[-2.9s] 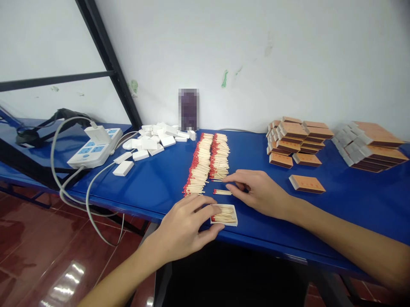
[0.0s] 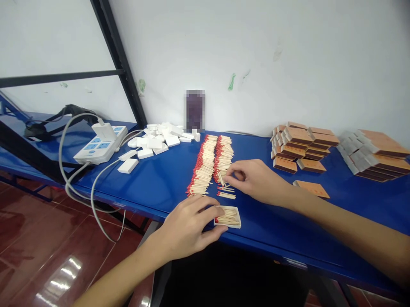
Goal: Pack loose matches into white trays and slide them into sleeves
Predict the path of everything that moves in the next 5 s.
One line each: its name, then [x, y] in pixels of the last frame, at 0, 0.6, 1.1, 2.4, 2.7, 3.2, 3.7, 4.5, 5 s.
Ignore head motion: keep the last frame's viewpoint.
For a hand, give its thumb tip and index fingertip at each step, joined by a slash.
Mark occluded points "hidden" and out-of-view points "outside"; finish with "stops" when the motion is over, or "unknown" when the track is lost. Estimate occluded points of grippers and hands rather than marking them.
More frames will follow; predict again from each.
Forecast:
right hand: [226, 177]/[233, 184] [232, 181]/[238, 187] [239, 183]/[243, 188] [256, 179]/[251, 179] [257, 175]/[243, 170] [253, 184]/[245, 184] [246, 188]/[244, 191] [233, 186]/[232, 188] [231, 181]/[234, 185]

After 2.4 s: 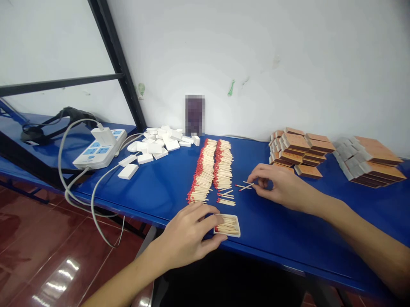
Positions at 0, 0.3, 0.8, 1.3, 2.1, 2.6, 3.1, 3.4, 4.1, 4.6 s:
right hand: [255, 186]/[250, 186] [256, 182]/[242, 177] [252, 191]/[245, 191] [245, 194]/[244, 197] [233, 192]/[231, 194] [231, 188]/[233, 192] [230, 196]/[228, 199] [231, 193]/[231, 198] [242, 188]/[242, 188] [234, 194]/[235, 198]

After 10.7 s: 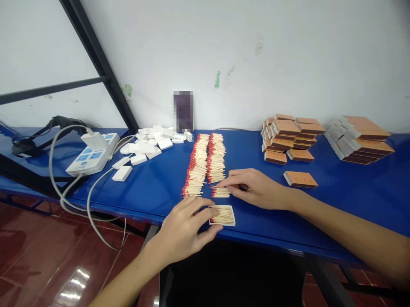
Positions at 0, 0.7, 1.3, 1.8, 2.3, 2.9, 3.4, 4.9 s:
small bunch of red-tipped matches: [220, 192] [220, 192] [220, 192] [221, 192] [221, 192] [222, 193] [219, 208] hidden
left hand: [219, 225]/[220, 215] [218, 224]/[219, 215] [218, 225]/[219, 216] [218, 224]/[219, 215] [218, 225]/[219, 216] [218, 225]/[214, 210] [219, 224]/[218, 206] [219, 225]/[221, 204]
right hand: [227, 188]/[217, 190] [229, 190]/[218, 195] [231, 192]/[216, 197] [231, 194]/[216, 199] [222, 199]/[218, 189] [222, 194]/[223, 197] [222, 219]/[220, 220] [231, 197]/[236, 200]

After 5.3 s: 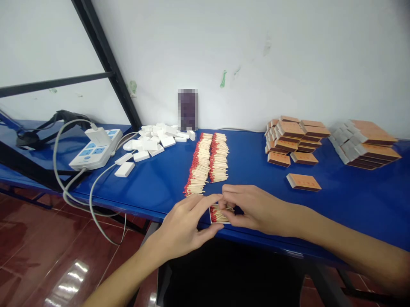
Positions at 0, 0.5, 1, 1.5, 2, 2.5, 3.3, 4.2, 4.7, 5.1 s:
single red-tipped match: [231, 197] [234, 197] [231, 196] [223, 207] hidden hidden hidden hidden hidden hidden
left hand: [221, 225]/[224, 198] [219, 219]/[220, 206] [222, 229]/[224, 207] [221, 225]/[220, 210] [221, 225]/[220, 213] [221, 225]/[218, 219] [222, 227]/[221, 213] [222, 227]/[221, 214] stops
right hand: [224, 213]/[228, 216] [233, 202]/[235, 198] [237, 195]/[240, 198] [226, 213]/[227, 216] [227, 219]/[228, 221] [228, 221]/[236, 224] [228, 183]/[225, 181] [225, 186]/[222, 184] [225, 187]/[223, 187] [225, 186]/[220, 184]

